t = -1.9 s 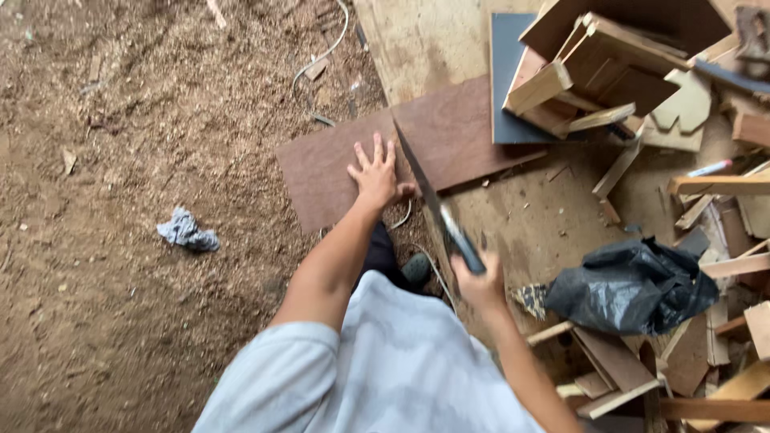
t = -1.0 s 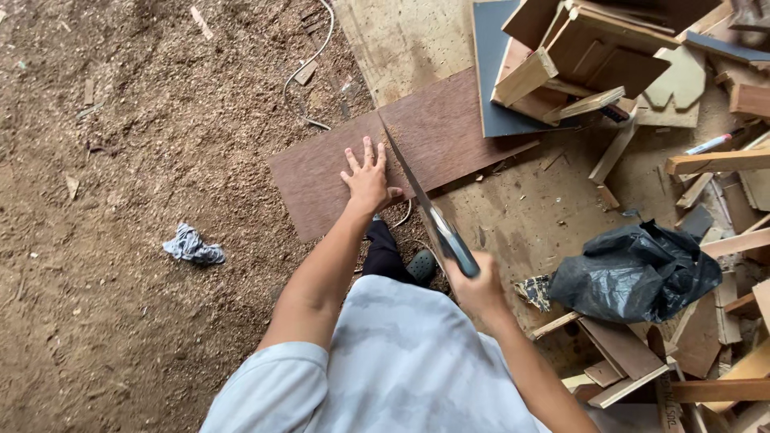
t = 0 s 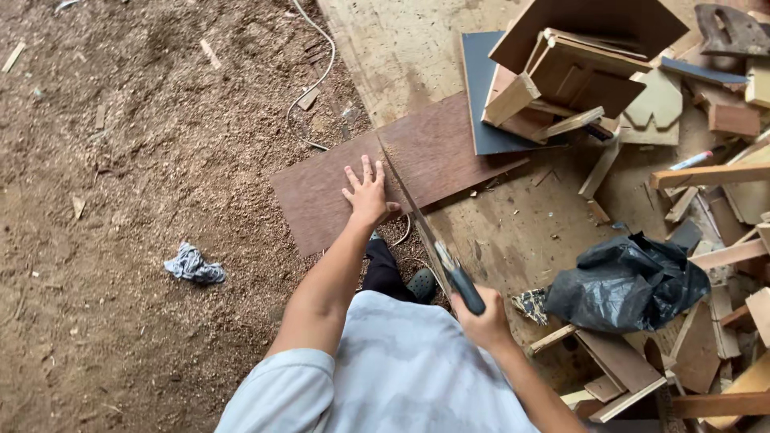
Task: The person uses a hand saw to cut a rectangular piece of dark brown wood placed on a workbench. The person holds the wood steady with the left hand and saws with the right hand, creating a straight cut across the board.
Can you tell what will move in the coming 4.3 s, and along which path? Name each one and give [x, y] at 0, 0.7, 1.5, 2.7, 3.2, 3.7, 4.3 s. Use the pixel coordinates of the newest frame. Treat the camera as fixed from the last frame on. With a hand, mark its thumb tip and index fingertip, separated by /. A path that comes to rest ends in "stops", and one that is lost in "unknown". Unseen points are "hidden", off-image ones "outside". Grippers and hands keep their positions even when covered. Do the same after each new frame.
hand saw with black handle: [433, 241] [416, 218] [402, 189] [430, 230] [396, 173] [425, 222] [394, 168]
right hand: [453, 294]/[461, 307] [435, 273]/[444, 285] [417, 241]/[416, 249] [449, 279]/[455, 292] [411, 215]/[415, 227] [442, 271]/[450, 285] [409, 201]/[413, 212]

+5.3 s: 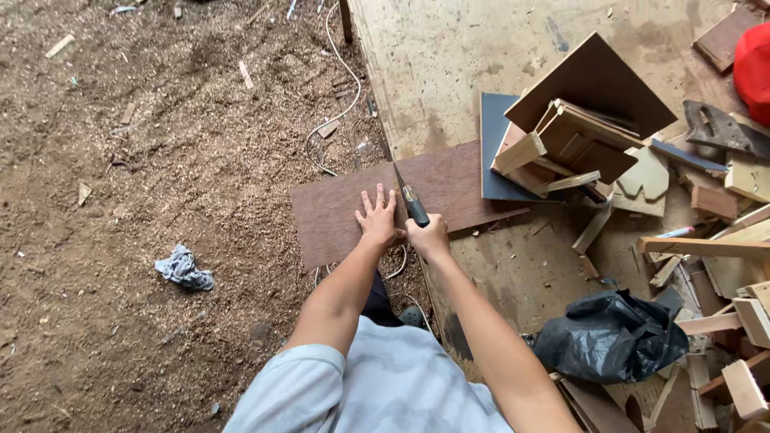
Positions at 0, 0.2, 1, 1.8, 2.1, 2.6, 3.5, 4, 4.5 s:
hand saw with black handle: [407, 192] [414, 204] [409, 202] [428, 250] [406, 203] [438, 276] [432, 255] [413, 207] [425, 234]
right hand: [412, 223]/[413, 231] [422, 243]/[424, 253] [413, 234]/[414, 244] [440, 299]/[443, 312] [412, 234]/[415, 245] [449, 326]/[454, 337] [444, 305]/[449, 318] [423, 241]/[426, 251] [437, 282]/[444, 296]

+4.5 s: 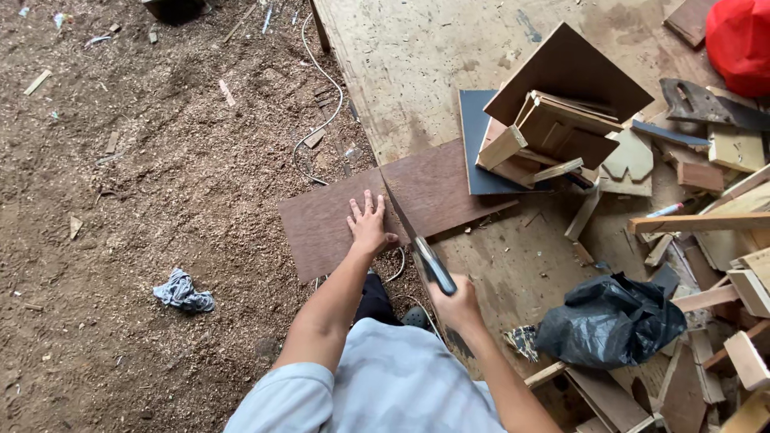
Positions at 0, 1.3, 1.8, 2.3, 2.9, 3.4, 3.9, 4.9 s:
hand saw with black handle: [416, 238] [434, 268] [396, 202] [436, 271] [396, 201] [436, 269] [397, 194] [395, 197]
right hand: [433, 285]/[441, 298] [455, 320]/[462, 333] [403, 230]/[405, 240] [457, 322]/[465, 333] [402, 226]/[407, 235] [459, 320]/[461, 329] [403, 217]/[405, 227] [400, 222]/[403, 233]

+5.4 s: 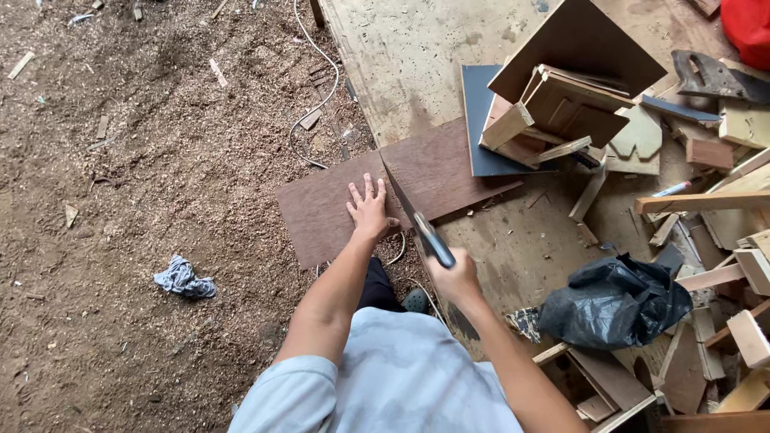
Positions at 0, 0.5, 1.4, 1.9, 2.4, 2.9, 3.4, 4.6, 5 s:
hand saw with black handle: [416, 218] [416, 207] [437, 249] [398, 186] [438, 252] [405, 197] [418, 229] [436, 254] [406, 194]
right hand: [433, 264]/[437, 275] [430, 239]/[435, 253] [455, 296]/[465, 308] [406, 213]/[410, 222] [460, 301]/[466, 310] [415, 228]/[418, 239] [435, 273]/[441, 286] [456, 301]/[463, 311] [417, 222]/[420, 231]

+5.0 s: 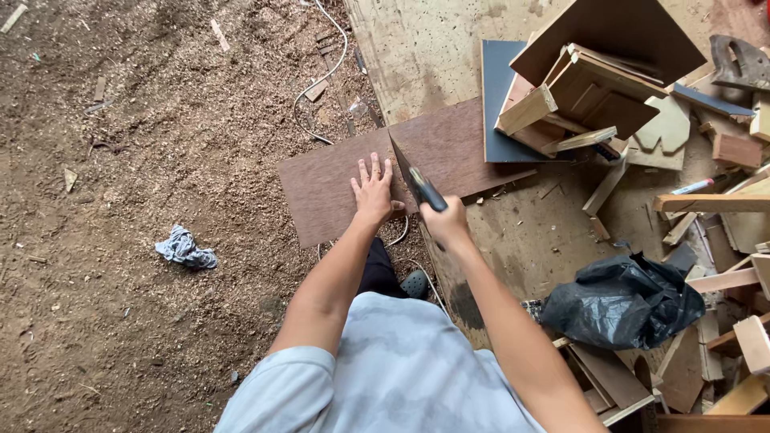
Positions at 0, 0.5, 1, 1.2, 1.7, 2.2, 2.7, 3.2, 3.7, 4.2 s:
hand saw with black handle: [415, 178] [412, 189] [426, 211] [407, 169] [428, 217] [421, 185] [413, 189] [431, 209] [412, 180] [436, 224]
right hand: [425, 209]/[427, 218] [421, 226]/[427, 238] [444, 257]/[448, 270] [417, 200]/[421, 211] [445, 263]/[448, 277] [433, 222]/[432, 233] [426, 230]/[427, 241] [448, 255]/[452, 268] [421, 216]/[425, 227] [452, 267]/[456, 278]

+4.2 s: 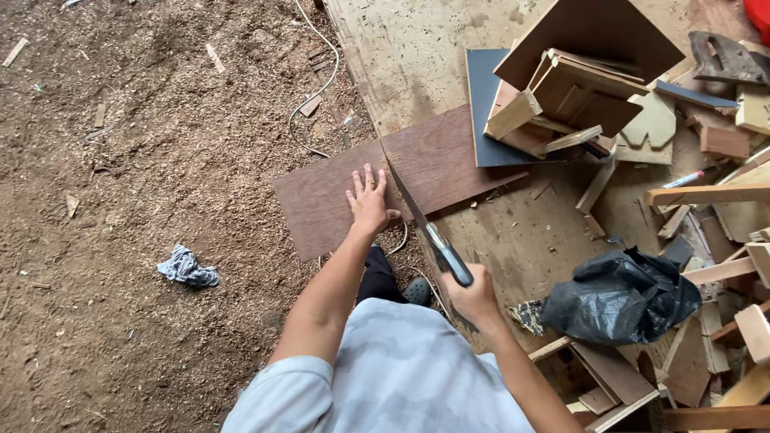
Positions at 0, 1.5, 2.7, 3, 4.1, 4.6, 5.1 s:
hand saw with black handle: [427, 227] [398, 172] [399, 179] [400, 181] [394, 175] [432, 231] [390, 170]
right hand: [446, 270]/[450, 280] [405, 191]/[411, 202] [410, 208]/[413, 221] [411, 212]/[416, 223] [402, 199]/[408, 209] [449, 272]/[465, 260] [403, 179]/[408, 169]

